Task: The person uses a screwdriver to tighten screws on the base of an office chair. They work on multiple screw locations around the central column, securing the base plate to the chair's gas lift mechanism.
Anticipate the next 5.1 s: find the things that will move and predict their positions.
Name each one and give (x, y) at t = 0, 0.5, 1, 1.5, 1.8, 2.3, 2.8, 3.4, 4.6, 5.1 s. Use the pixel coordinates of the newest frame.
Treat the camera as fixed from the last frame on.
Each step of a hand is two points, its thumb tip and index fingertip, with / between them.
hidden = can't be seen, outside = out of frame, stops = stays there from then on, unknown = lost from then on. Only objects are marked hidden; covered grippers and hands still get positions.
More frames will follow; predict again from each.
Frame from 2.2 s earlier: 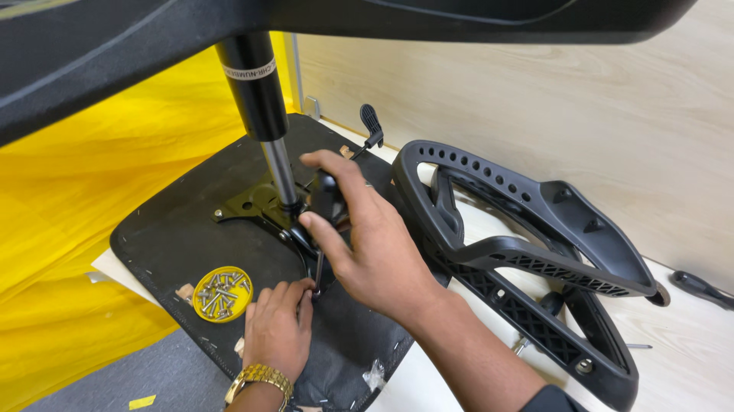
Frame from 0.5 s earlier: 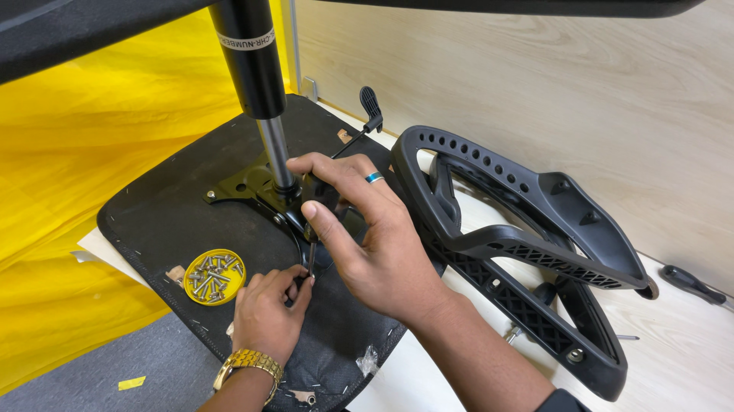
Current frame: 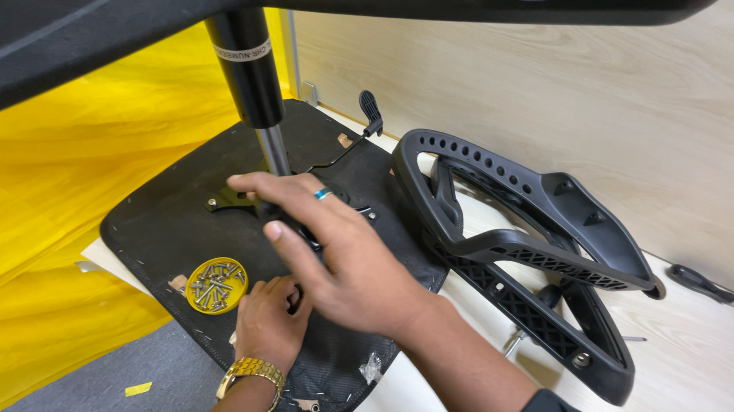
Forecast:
black-handled screwdriver: (275, 217) (269, 220) (274, 213) (289, 211) (286, 210) (258, 230) (263, 213) (261, 214) (255, 238) (261, 230)
left hand: (312, 294)/(298, 298) (306, 298)/(297, 302) (308, 294)/(301, 295) (313, 290)/(307, 282) (312, 290)/(307, 281) (304, 295)/(302, 288) (307, 301)/(301, 293) stops
right hand: (273, 233)/(241, 180) (267, 232)/(233, 187) (251, 224)/(245, 180) (281, 220)/(267, 174) (278, 228)/(262, 185) (248, 242)/(216, 199) (263, 230)/(232, 182) (260, 228)/(232, 187) (229, 253)/(217, 209) (257, 247)/(223, 198)

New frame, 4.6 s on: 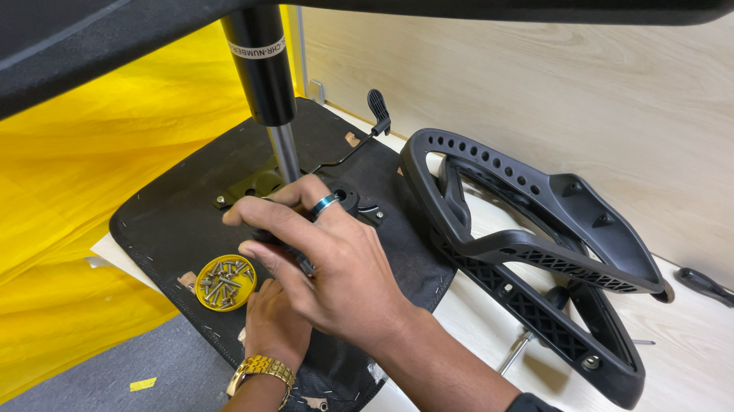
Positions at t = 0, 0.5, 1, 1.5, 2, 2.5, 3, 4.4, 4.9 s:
black-handled screwdriver: (270, 238) (276, 230) (294, 215) (301, 200) (283, 213) (271, 217) (275, 213) (283, 216) (292, 218)
right hand: (244, 253)/(233, 209) (272, 247)/(238, 199) (289, 226)/(265, 181) (304, 214)/(279, 165) (274, 221)/(252, 181) (268, 235)/(238, 182) (271, 229)/(238, 170) (268, 232)/(254, 187) (279, 233)/(269, 189)

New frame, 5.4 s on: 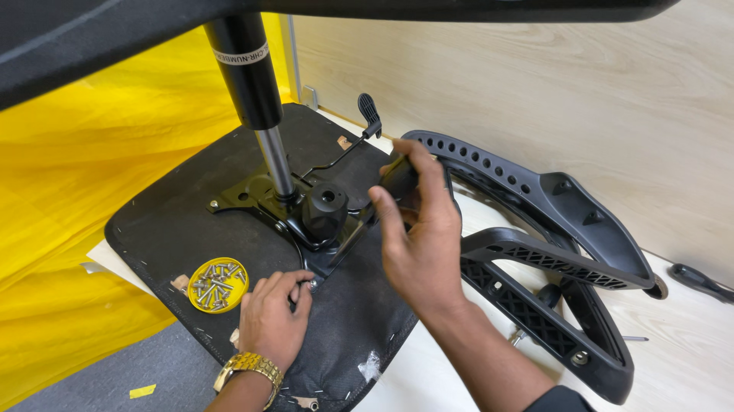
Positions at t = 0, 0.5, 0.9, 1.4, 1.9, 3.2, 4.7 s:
black-handled screwdriver: (385, 192) (432, 165) (435, 156) (431, 146) (393, 133) (375, 131) (398, 129)
left hand: (310, 290)/(311, 279) (347, 264)/(347, 240) (360, 266)/(358, 229) (375, 249)/(364, 216) (374, 254)/(362, 219) (373, 257)/(362, 219) (374, 260)/(363, 221)
right hand: (375, 191)/(395, 143) (426, 156)/(455, 117) (433, 152)/(463, 98) (427, 151)/(443, 94) (388, 129)/(386, 71) (361, 128)/(357, 88) (408, 104)/(392, 75)

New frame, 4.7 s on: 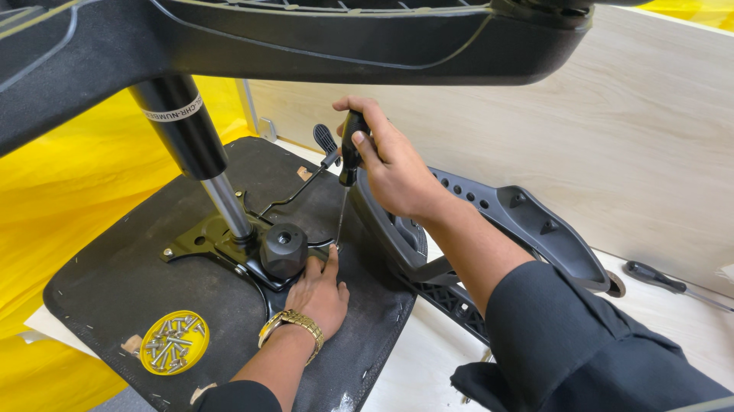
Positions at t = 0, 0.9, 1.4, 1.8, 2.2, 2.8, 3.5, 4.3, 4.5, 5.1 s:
black-handled screwdriver: (350, 160) (363, 160) (326, 165) (318, 165) (325, 164) (333, 166) (322, 165) stops
right hand: (356, 135)/(338, 107) (358, 144)/(360, 109) (309, 141)/(304, 116) (306, 146)/(288, 122) (319, 145)/(306, 114) (322, 158)/(315, 129) (312, 155)/(297, 120) (316, 160)/(306, 116) (316, 170)/(301, 133) (312, 162)/(304, 124)

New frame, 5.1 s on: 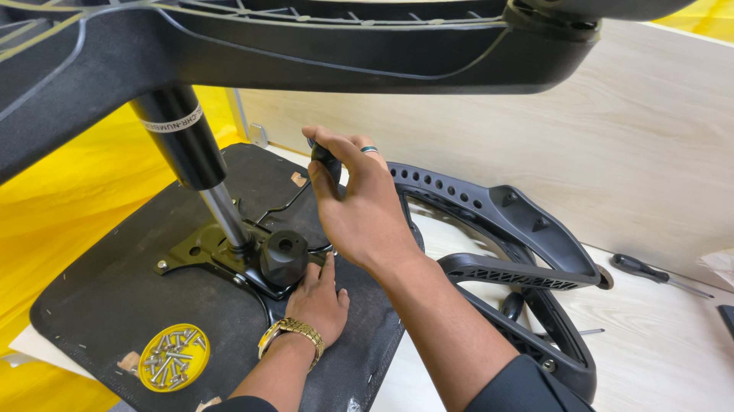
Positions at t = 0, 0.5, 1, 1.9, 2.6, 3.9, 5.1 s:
right hand: (316, 170)/(308, 132) (337, 155)/(328, 116) (313, 159)/(300, 123) (324, 167)/(315, 129) (326, 159)/(310, 113) (322, 169)/(308, 126) (323, 176)/(306, 132)

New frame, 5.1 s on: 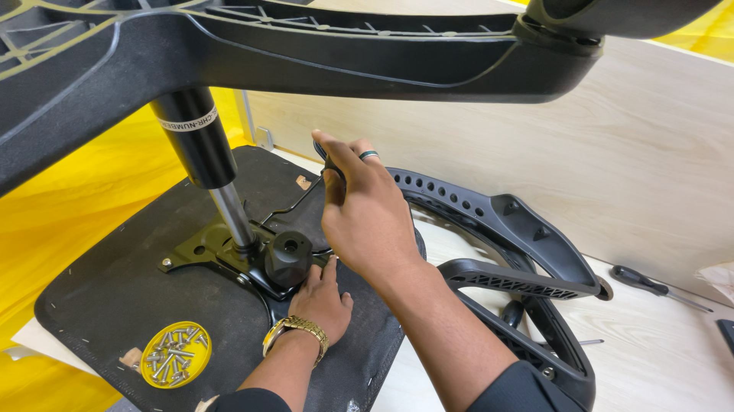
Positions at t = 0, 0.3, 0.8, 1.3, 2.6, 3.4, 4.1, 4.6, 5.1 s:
black-handled screwdriver: (334, 175) (339, 178) (350, 178) (348, 176) (341, 169) (351, 187) (342, 183) (351, 188) (352, 179)
right hand: (334, 177)/(318, 134) (336, 171)/(334, 121) (345, 175)/(332, 127) (340, 173)/(327, 136) (334, 162)/(322, 135) (345, 178)/(339, 119) (336, 183)/(332, 147) (337, 190)/(333, 146) (336, 175)/(331, 131)

